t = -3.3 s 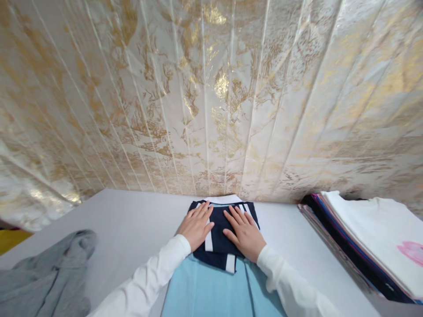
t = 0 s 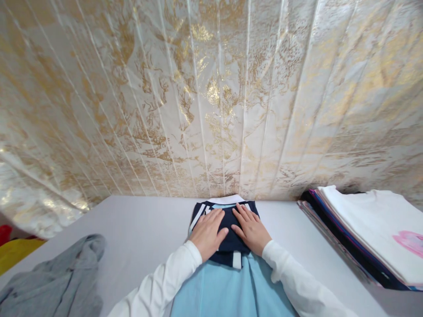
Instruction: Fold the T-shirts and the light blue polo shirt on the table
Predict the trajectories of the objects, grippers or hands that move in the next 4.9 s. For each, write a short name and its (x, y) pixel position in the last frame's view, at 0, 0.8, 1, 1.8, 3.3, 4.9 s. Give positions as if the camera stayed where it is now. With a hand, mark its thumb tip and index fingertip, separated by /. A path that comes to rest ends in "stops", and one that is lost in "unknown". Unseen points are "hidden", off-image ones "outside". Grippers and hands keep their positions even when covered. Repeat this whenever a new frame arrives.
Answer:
left hand: (224, 228)/(225, 214) (226, 226)/(226, 210) (228, 229)/(233, 226) (231, 232)/(233, 236) (217, 225)/(218, 211) unknown
right hand: (232, 223)/(233, 208) (235, 217)/(236, 205) (243, 218)/(237, 206) (242, 242)/(245, 220) (235, 234)/(226, 222) unknown

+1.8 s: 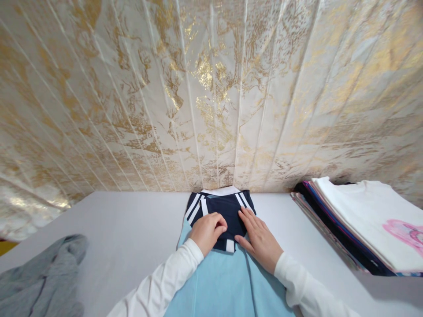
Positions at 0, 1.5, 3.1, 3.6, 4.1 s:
light blue polo shirt with navy sleeves: (225, 260) (225, 260) (225, 260) (225, 260) (237, 314)
left hand: (225, 226)/(227, 230) (210, 219)/(211, 205) unknown
right hand: (236, 235)/(238, 213) (229, 229)/(219, 216) unknown

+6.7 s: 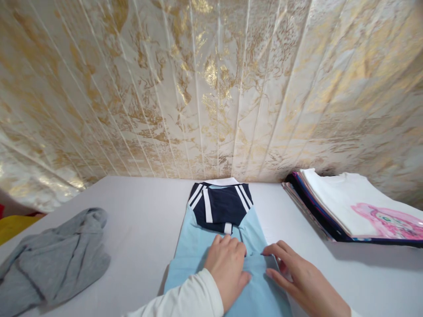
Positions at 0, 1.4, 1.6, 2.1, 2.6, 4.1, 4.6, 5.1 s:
left hand: (252, 276)/(248, 262) (257, 262)/(258, 254) (259, 260)/(261, 256) (205, 247)/(210, 246) (177, 260)/(181, 261) (166, 312)/(188, 291) unknown
right hand: (269, 268)/(264, 260) (277, 255)/(263, 249) (276, 260)/(261, 250) (272, 263)/(259, 252) (238, 306)/(231, 269) (199, 254)/(193, 252) (198, 260)/(190, 259) (236, 246)/(226, 241)

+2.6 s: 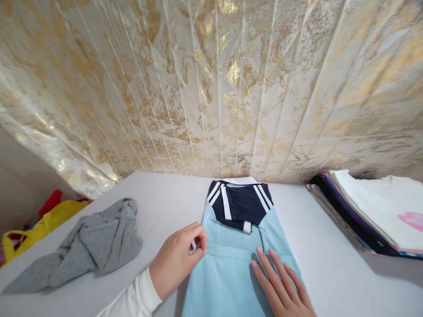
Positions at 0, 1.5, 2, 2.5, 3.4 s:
left hand: (200, 248)/(204, 249) (191, 292)/(209, 278) unknown
right hand: (258, 300)/(251, 264) (219, 246)/(213, 243) (218, 252)/(210, 250) (256, 242)/(246, 236) (291, 259)/(292, 258)

